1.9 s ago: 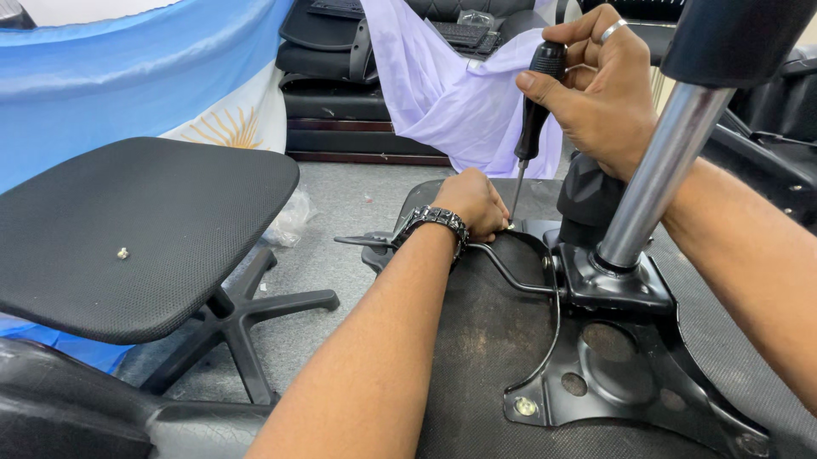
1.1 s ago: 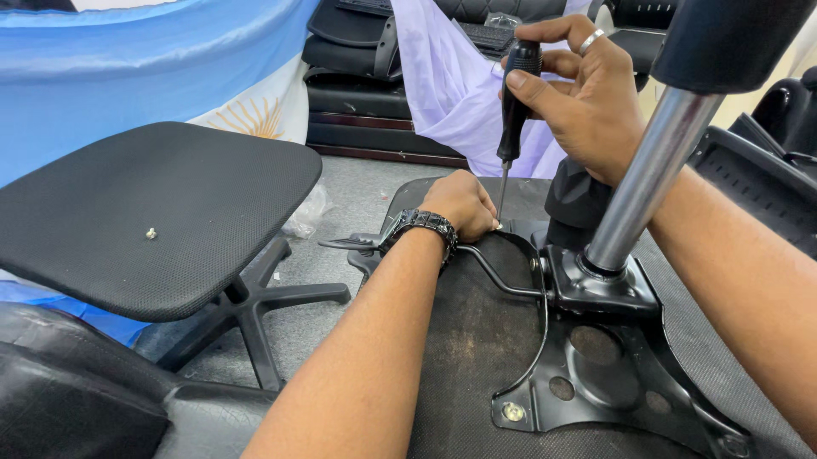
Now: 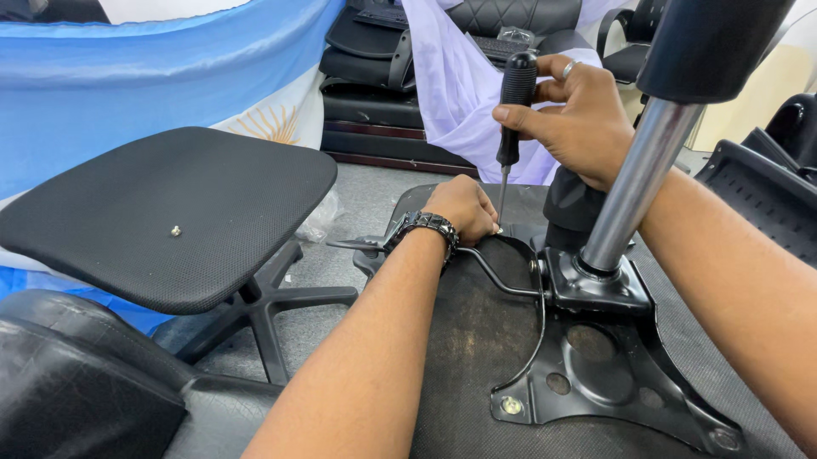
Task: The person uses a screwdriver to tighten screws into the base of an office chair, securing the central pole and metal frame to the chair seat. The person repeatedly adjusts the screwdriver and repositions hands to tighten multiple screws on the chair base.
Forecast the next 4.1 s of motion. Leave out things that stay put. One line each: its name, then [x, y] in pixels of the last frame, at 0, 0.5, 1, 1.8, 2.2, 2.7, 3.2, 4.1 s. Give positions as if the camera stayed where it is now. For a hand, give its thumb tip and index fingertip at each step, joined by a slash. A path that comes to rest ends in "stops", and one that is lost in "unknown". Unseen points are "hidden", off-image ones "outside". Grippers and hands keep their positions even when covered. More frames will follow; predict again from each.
black-handled screwdriver: [511, 136] [533, 106] [509, 122] [510, 139] [509, 150] [509, 151] [508, 150] [516, 151]
left hand: [494, 232]/[492, 224] [488, 230]/[489, 226] [498, 208]/[469, 203] [494, 192]/[473, 192] [484, 220]/[476, 203] [488, 222]/[478, 203] [487, 221]/[477, 204] [503, 177]/[485, 184]
right hand: [504, 112]/[521, 69] [547, 78]/[582, 65] [529, 82]/[554, 72] [529, 87]/[538, 88] [529, 99]/[539, 84] [527, 99]/[538, 83] [524, 99]/[538, 89] [534, 103]/[544, 101]

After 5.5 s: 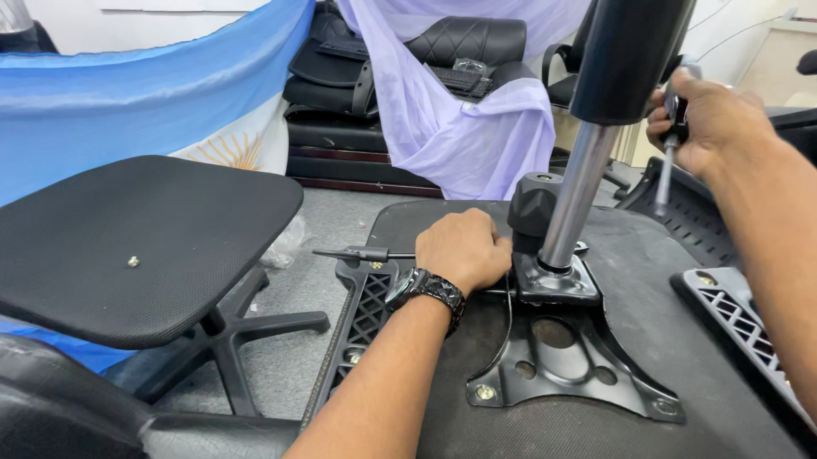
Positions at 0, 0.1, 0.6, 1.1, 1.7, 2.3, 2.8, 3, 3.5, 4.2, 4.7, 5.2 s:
black-handled screwdriver: [674, 133] [686, 166] [742, 263] outside outside hidden hidden hidden outside outside [744, 260] [675, 209]
small metal screw: hidden hidden hidden hidden hidden hidden hidden hidden outside [779, 213] [679, 246] [626, 237]
left hand: [502, 240]/[490, 237] [502, 237]/[494, 238] [590, 188]/[561, 201] outside outside outside outside outside outside [782, 211]/[764, 193] [672, 224]/[662, 228] [545, 185]/[542, 211]
right hand: [670, 74]/[660, 86] [644, 118]/[638, 130] [673, 230]/[684, 232] outside outside outside outside outside outside [768, 211]/[780, 236] [675, 247]/[658, 244] [631, 242]/[644, 240]

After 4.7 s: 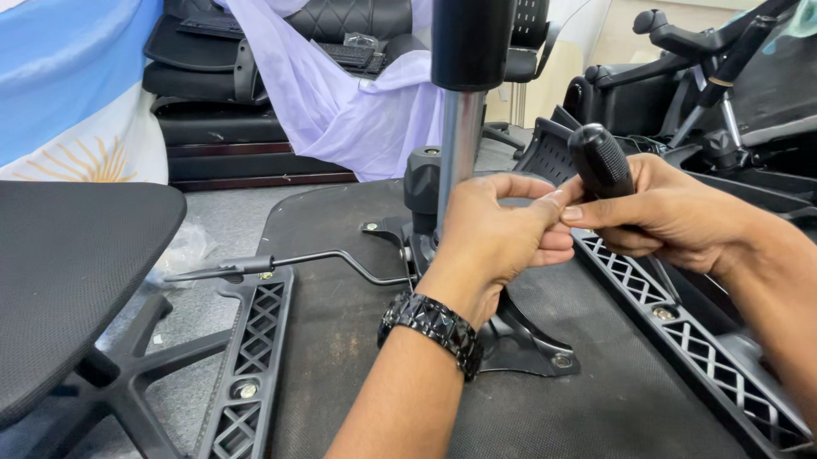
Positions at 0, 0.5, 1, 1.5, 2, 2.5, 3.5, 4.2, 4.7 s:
black-handled screwdriver: [625, 217] [569, 174] [521, 183] [503, 182] [500, 182] [503, 185] [521, 154] [521, 111] [513, 122]
small metal screw: [559, 214] [523, 208] [488, 213] hidden hidden hidden [487, 211] stops
left hand: [561, 190]/[555, 194] [443, 163]/[445, 190] [441, 166]/[419, 194] [436, 167]/[417, 198] [437, 167]/[419, 205] [441, 167]/[422, 205] [453, 164]/[409, 175] [458, 167]/[421, 180] [456, 167]/[421, 181]
right hand: [567, 211]/[554, 210] [535, 210]/[546, 207] [500, 217]/[506, 204] [487, 212]/[498, 205] [488, 215]/[488, 202] [496, 213]/[486, 190] [508, 110]/[513, 116] [521, 96]/[563, 12] [510, 110]/[546, 28]

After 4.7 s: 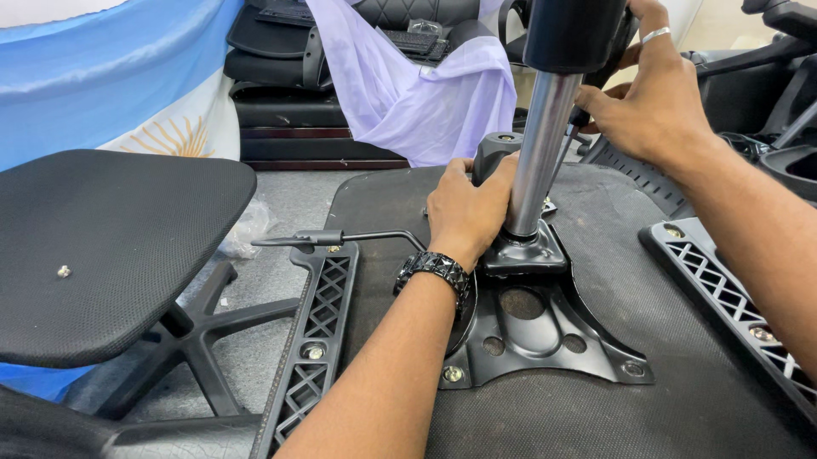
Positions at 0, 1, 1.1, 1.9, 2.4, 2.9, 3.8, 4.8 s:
black-handled screwdriver: [583, 110] hidden hidden [618, 53] hidden hidden [578, 113] [584, 108]
left hand: [521, 156]/[479, 170] [521, 155]/[481, 170] [521, 153]/[480, 168] [523, 156]/[477, 173] [525, 155]/[476, 173] [523, 156]/[478, 174] [520, 157]/[481, 176] [548, 216]/[522, 228]
right hand: [581, 97]/[630, 6] [568, 43]/[591, 10] [569, 46]/[585, 20] [565, 46]/[599, 0] [570, 43]/[616, 7] [576, 44]/[614, 7] [572, 58]/[619, 28] [591, 67]/[630, 22]

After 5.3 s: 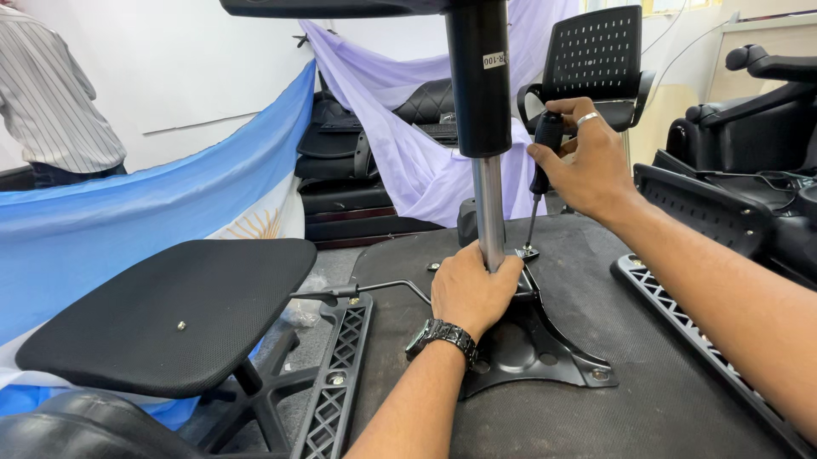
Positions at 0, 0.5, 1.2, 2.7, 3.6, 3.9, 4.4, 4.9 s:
left hand: [514, 255]/[501, 265] [514, 262]/[498, 269] [512, 261]/[500, 260] [545, 305]/[468, 273] [529, 301]/[481, 279] [524, 304]/[480, 281] [526, 300]/[479, 278] [527, 299]/[475, 277]
right hand: [536, 151]/[559, 108] [538, 162]/[554, 107] [542, 141]/[562, 107] [519, 141]/[546, 108] [515, 143]/[548, 112] [530, 149]/[555, 110] [540, 146]/[566, 105] [534, 142]/[561, 104]

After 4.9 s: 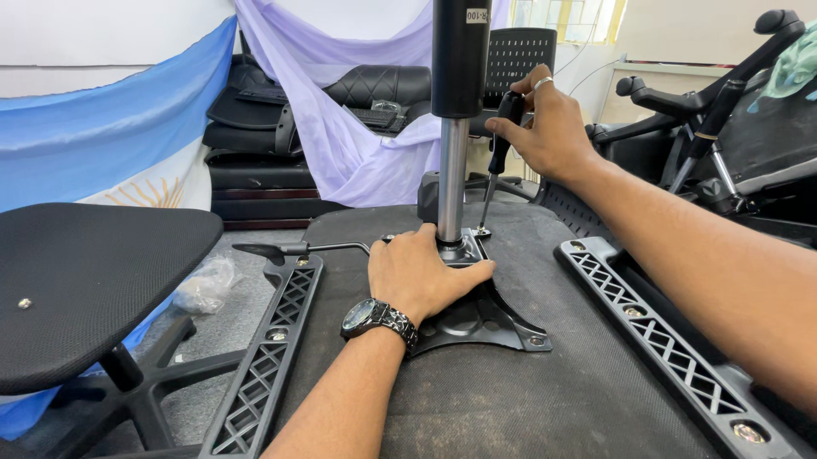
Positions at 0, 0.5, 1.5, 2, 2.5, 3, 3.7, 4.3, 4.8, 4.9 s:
right hand: [496, 124]/[524, 90] [490, 122]/[513, 90] [481, 127]/[508, 95] [488, 126]/[510, 97] [493, 118]/[510, 98] [489, 118]/[510, 96] [487, 120]/[516, 93] [490, 113]/[507, 95] stops

